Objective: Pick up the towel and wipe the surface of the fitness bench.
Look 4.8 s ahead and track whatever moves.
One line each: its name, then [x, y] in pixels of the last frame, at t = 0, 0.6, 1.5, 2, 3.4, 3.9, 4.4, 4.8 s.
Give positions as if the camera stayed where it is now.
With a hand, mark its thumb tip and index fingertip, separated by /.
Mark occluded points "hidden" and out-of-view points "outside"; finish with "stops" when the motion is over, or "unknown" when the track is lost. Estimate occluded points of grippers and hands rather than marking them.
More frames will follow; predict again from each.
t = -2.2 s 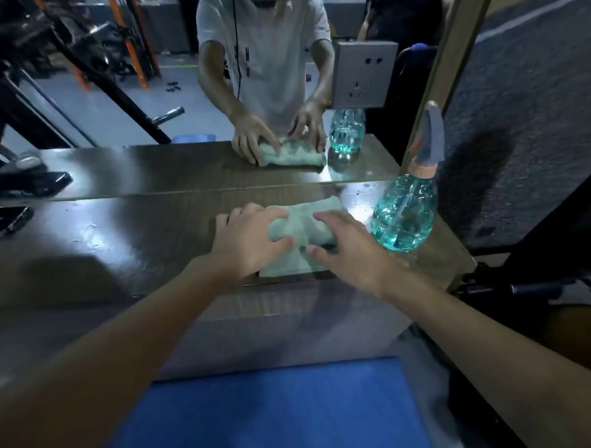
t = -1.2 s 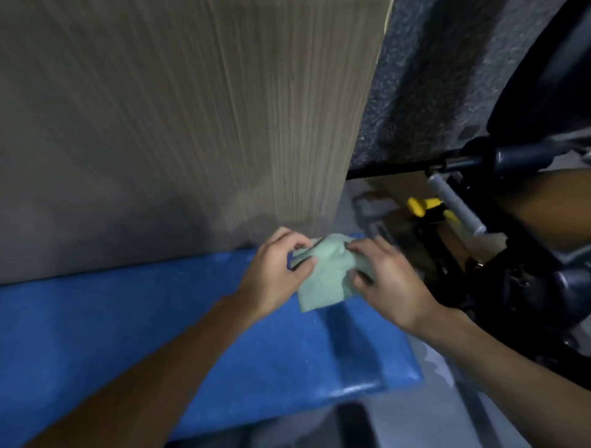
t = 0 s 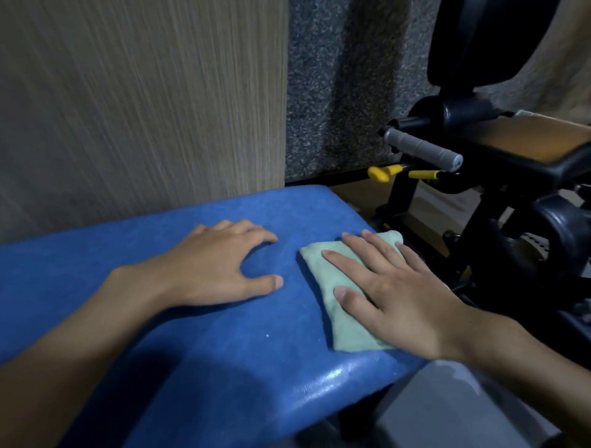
light green folded towel: [365, 289] [308, 199] [370, 283] [294, 199] [284, 207] [327, 335] [265, 202] [288, 252]
left hand: [284, 280]/[280, 238] [279, 291]/[268, 240] [274, 301]/[256, 247] [254, 313]/[244, 244] [233, 314]/[230, 251] [232, 311]/[228, 252] [218, 300]/[215, 248] [207, 299]/[214, 249]
right hand: [337, 284]/[322, 241] [292, 192]/[293, 179] [332, 298]/[317, 256] [265, 203]/[269, 186] [253, 216]/[254, 196] [302, 371]/[275, 292] [234, 211]/[237, 192] [248, 269]/[244, 233]

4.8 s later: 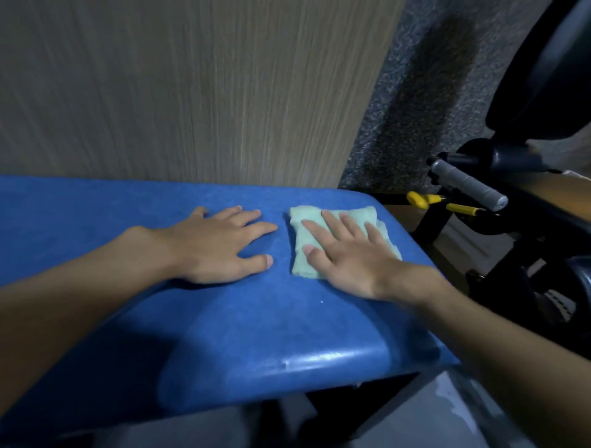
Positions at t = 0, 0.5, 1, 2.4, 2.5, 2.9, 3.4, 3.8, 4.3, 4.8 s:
light green folded towel: [342, 240] [384, 312] [382, 309] [310, 214] [307, 202] [309, 221] [323, 302] [289, 201] [301, 262] [291, 257]
left hand: [275, 259]/[277, 224] [390, 359]/[370, 294] [389, 353]/[368, 315] [340, 221]/[335, 198] [336, 205]/[330, 188] [344, 231]/[335, 205] [373, 318]/[361, 264] [321, 208]/[311, 188] [347, 276]/[336, 238] [331, 270]/[325, 234]
right hand: [307, 246]/[304, 217] [407, 274]/[387, 251] [443, 264]/[411, 272] [405, 270]/[374, 233] [404, 272]/[370, 233] [384, 265]/[374, 238] [387, 255]/[370, 237] [371, 268]/[361, 239] [373, 267]/[360, 242] [359, 267]/[350, 241]

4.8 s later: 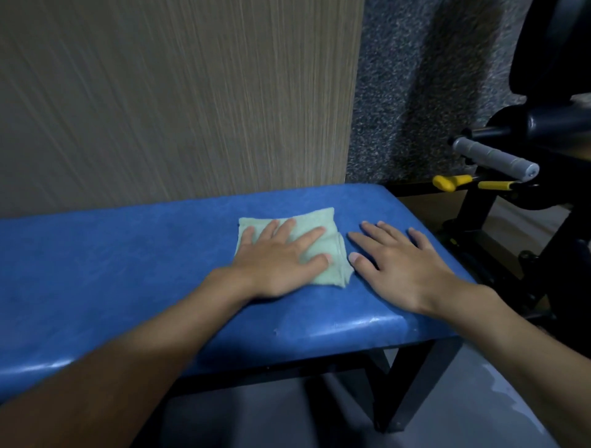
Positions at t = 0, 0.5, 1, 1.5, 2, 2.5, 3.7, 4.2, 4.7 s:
light green folded towel: [292, 248] [283, 204] [276, 302] [271, 208] [269, 239] [265, 286] [260, 292] [260, 208] [257, 258]
left hand: [326, 256]/[323, 225] [312, 208]/[306, 191] [322, 320]/[318, 264] [299, 209]/[295, 193] [302, 246]/[299, 219] [304, 296]/[296, 251] [294, 303]/[288, 256] [285, 212]/[276, 193] [287, 270]/[282, 234]
right hand: [351, 251]/[347, 229] [352, 250]/[347, 227] [349, 241]/[345, 226] [336, 247]/[334, 226] [336, 248]/[334, 228] [336, 243]/[333, 228] [330, 250]/[329, 232] [320, 253]/[318, 230] [320, 254]/[319, 231]

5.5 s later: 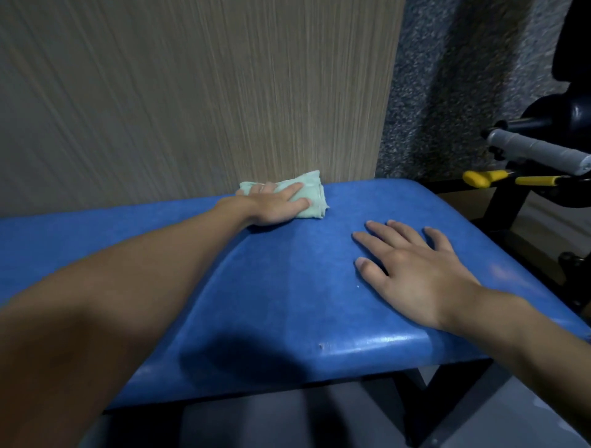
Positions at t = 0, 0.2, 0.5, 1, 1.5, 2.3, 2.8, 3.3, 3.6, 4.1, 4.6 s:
light green folded towel: [284, 198] [283, 206] [277, 285] [275, 237] [273, 211] [264, 246] [260, 209] [244, 310] [252, 233] [248, 217] [230, 305]
left hand: [308, 200]/[300, 184] [310, 211]/[300, 192] [311, 300]/[308, 251] [303, 245]/[297, 215] [300, 217]/[292, 196] [298, 253]/[291, 219] [290, 213]/[282, 194] [289, 322]/[286, 265] [281, 239]/[276, 211] [278, 221]/[271, 200] [272, 317]/[270, 262]
right hand: [359, 255]/[353, 227] [358, 255]/[353, 228] [358, 256]/[354, 231] [342, 258]/[339, 230] [342, 258]/[336, 229] [335, 257]/[332, 230] [335, 260]/[331, 231] [324, 249]/[320, 225] [321, 257]/[318, 230] [321, 256]/[316, 230] [307, 253]/[306, 227]

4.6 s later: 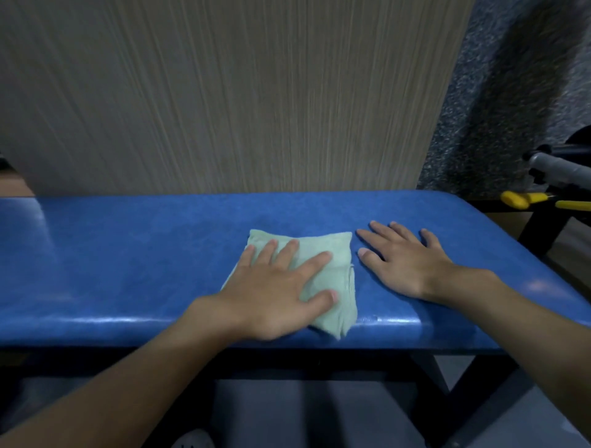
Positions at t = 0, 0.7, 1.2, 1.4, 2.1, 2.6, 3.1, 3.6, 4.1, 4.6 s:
light green folded towel: [295, 280] [292, 212] [285, 284] [285, 236] [273, 251] [267, 238] [266, 209] [243, 292] [254, 208] [241, 237]
left hand: [333, 292]/[328, 249] [320, 216]/[311, 198] [320, 296]/[320, 251] [311, 244]/[309, 218] [304, 262]/[303, 230] [294, 245]/[293, 218] [291, 214]/[288, 198] [283, 305]/[282, 258] [276, 211]/[276, 195] [269, 245]/[271, 219]
right hand: [360, 245]/[357, 225] [360, 246]/[356, 225] [350, 236]/[348, 217] [343, 247]/[342, 225] [343, 246]/[342, 227] [320, 240]/[320, 225] [319, 245]/[317, 228] [324, 244]/[320, 234] [302, 246]/[301, 225] [300, 245]/[302, 226]

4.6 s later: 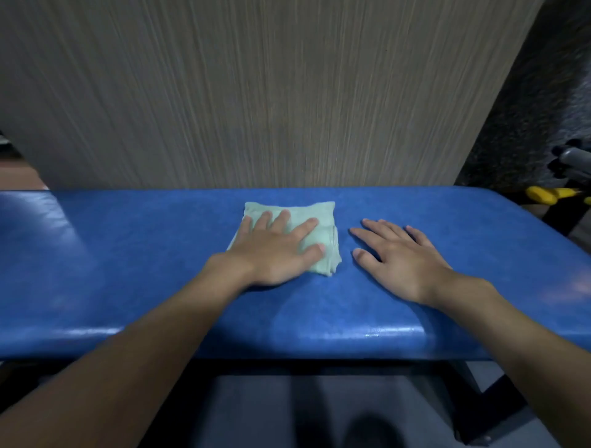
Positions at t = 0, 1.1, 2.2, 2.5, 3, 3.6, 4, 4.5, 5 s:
light green folded towel: [287, 237] [277, 212] [272, 199] [265, 238] [255, 262] [259, 208] [243, 288] [250, 217] [245, 227]
left hand: [320, 247]/[316, 218] [306, 217]/[300, 196] [296, 201]/[290, 186] [295, 244]/[292, 217] [291, 272]/[287, 235] [285, 212]/[280, 195] [277, 303]/[281, 249] [278, 223]/[275, 200] [275, 236]/[273, 209]
right hand: [355, 247]/[350, 225] [346, 246]/[341, 224] [335, 244]/[329, 222] [333, 245]/[328, 224] [319, 243]/[320, 221] [319, 244]/[319, 222] [320, 244]/[320, 224] [309, 243]/[309, 222] [309, 243]/[309, 222]

